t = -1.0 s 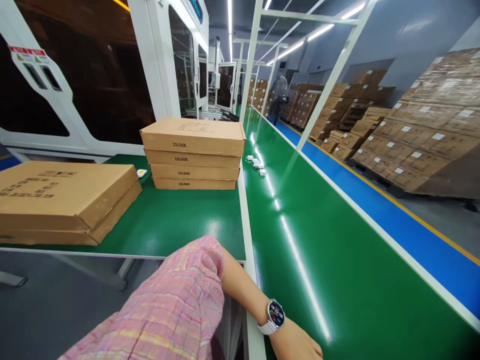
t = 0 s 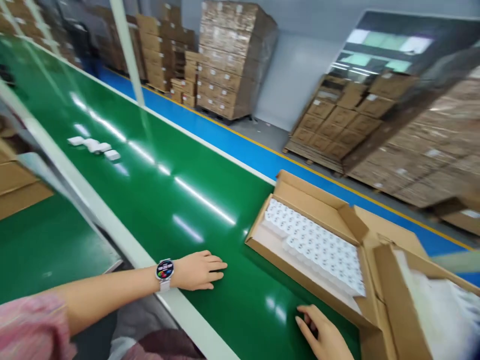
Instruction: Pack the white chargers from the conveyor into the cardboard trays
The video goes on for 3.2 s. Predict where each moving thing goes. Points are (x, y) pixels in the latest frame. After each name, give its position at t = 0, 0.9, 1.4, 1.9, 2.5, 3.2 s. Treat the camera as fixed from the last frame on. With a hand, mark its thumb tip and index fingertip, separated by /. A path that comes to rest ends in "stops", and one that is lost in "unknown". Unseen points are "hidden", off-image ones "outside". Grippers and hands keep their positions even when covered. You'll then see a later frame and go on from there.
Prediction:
right hand: (300, 323)/(296, 320) (301, 321)/(304, 326) (302, 323)/(306, 327) (304, 322)/(309, 328) (306, 323)/(312, 330) (306, 321)/(313, 330)

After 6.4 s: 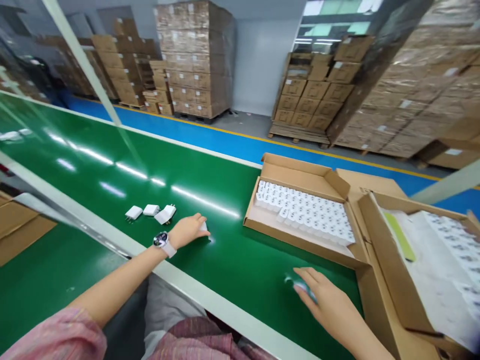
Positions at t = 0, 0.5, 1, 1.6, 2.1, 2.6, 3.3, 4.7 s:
white charger: (203, 227) (250, 283) (265, 278) (269, 284) (275, 283) (277, 284) (277, 285) (274, 285)
white charger: (169, 210) (169, 210) (225, 241) (246, 269) (250, 272) (262, 282) (264, 282) (262, 277)
white charger: (163, 216) (163, 216) (221, 245) (242, 265) (257, 274) (257, 274) (257, 274) (259, 270)
white charger: (151, 210) (151, 210) (151, 210) (151, 210) (151, 210) (225, 253) (244, 271) hidden
white charger: (133, 213) (133, 213) (133, 213) (133, 213) (133, 213) (133, 213) (209, 253) hidden
left hand: (207, 235)/(205, 226) (221, 248)/(228, 229) (224, 247)/(224, 233) (232, 257)/(236, 262) (219, 251)/(228, 240) (224, 263)/(231, 242) (210, 259)/(217, 243) (251, 295)/(254, 262)
right hand: (297, 287)/(291, 274) (244, 287)/(238, 275) (252, 280)/(253, 270) (252, 281)/(249, 275) (258, 281)/(258, 275) (257, 291)/(255, 272) (257, 287)/(258, 274) (258, 285)/(259, 268)

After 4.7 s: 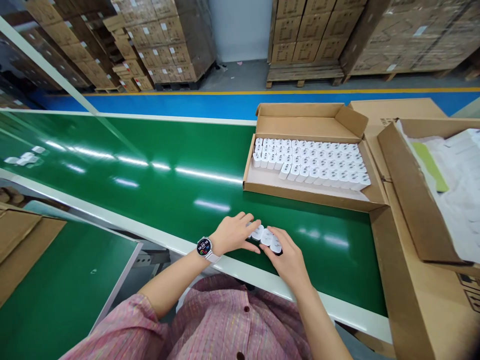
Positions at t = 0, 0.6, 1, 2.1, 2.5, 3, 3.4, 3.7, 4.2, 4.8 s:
white charger: (275, 245) (282, 240) (275, 240) (278, 238) (291, 234) (366, 185) (364, 187) stops
white charger: (267, 237) (273, 232) (265, 233) (272, 234) (283, 230) (357, 187) (355, 189) stops
white charger: (258, 233) (253, 213) (277, 166) (269, 169) (269, 169) (269, 169) hidden hidden hidden hidden
white charger: hidden (247, 221) (251, 205) (262, 168) (262, 168) (262, 168) hidden hidden hidden hidden
white charger: hidden (244, 230) (247, 207) (254, 165) stops
left hand: (259, 254)/(260, 225) (246, 206)/(256, 211) (278, 177)/(272, 165) (251, 173)/(252, 166) (247, 180)/(250, 168) (209, 215)/(214, 209) (210, 218)/(216, 215) (210, 216)/(216, 213) (210, 214)/(216, 210) (204, 212)/(210, 209)
right hand: (264, 245)/(265, 229) (270, 238)/(274, 227) (263, 239)/(264, 227) (266, 238)/(269, 228) (281, 235)/(285, 223) (360, 191)/(373, 182) (353, 185)/(364, 185) (283, 175)/(284, 170) (260, 171)/(261, 166) (304, 203)/(301, 197)

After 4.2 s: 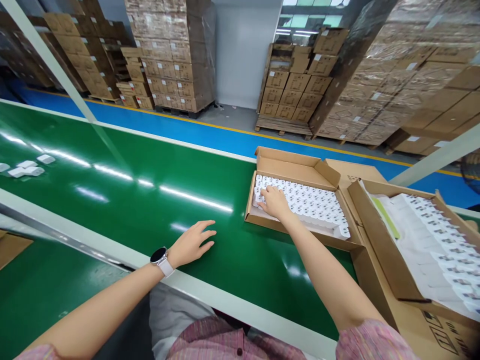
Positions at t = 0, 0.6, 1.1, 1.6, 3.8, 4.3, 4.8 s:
right hand: (259, 203)/(260, 199) (301, 238)/(297, 232) (308, 260)/(307, 259) (316, 263)/(313, 260) (310, 258)/(308, 249) (310, 258)/(308, 248) (315, 262)/(311, 251)

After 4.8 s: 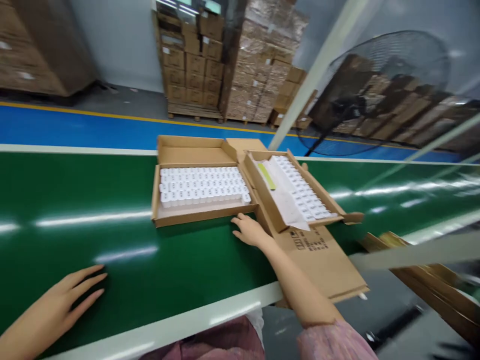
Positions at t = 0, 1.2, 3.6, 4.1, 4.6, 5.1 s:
white charger: hidden hidden hidden hidden outside (57, 331)
white charger: hidden hidden hidden hidden outside (136, 286)
white charger: hidden hidden hidden outside (23, 326) (94, 303)

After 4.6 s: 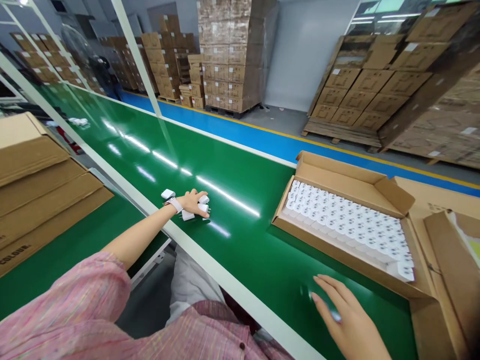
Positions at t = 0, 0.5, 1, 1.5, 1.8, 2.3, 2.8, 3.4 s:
white charger: (204, 200) (259, 240) (259, 240) (259, 240) (282, 255) (302, 293) hidden hidden
white charger: (203, 208) (242, 248) (254, 256) (268, 285) (268, 285) (280, 294) (278, 293) (288, 302)
white charger: (217, 222) (231, 238) (240, 243) (252, 254) (259, 259) (255, 287) hidden hidden
white charger: (187, 215) (202, 229) (220, 245) (256, 277) (256, 277) (271, 289) (271, 282) (279, 288)
left hand: (208, 219)/(207, 196) (219, 256)/(234, 223) (210, 251)/(216, 244) (234, 263)/(250, 261) (253, 263)/(261, 260) (258, 306)/(265, 293) (255, 290)/(266, 268) (268, 309)/(284, 295)
right hand: (315, 304)/(312, 284) (259, 281)/(255, 264) (255, 264)/(253, 256) (273, 284)/(263, 261) (274, 259)/(273, 249) (285, 309)/(277, 293) (268, 298)/(270, 283) (274, 307)/(282, 290)

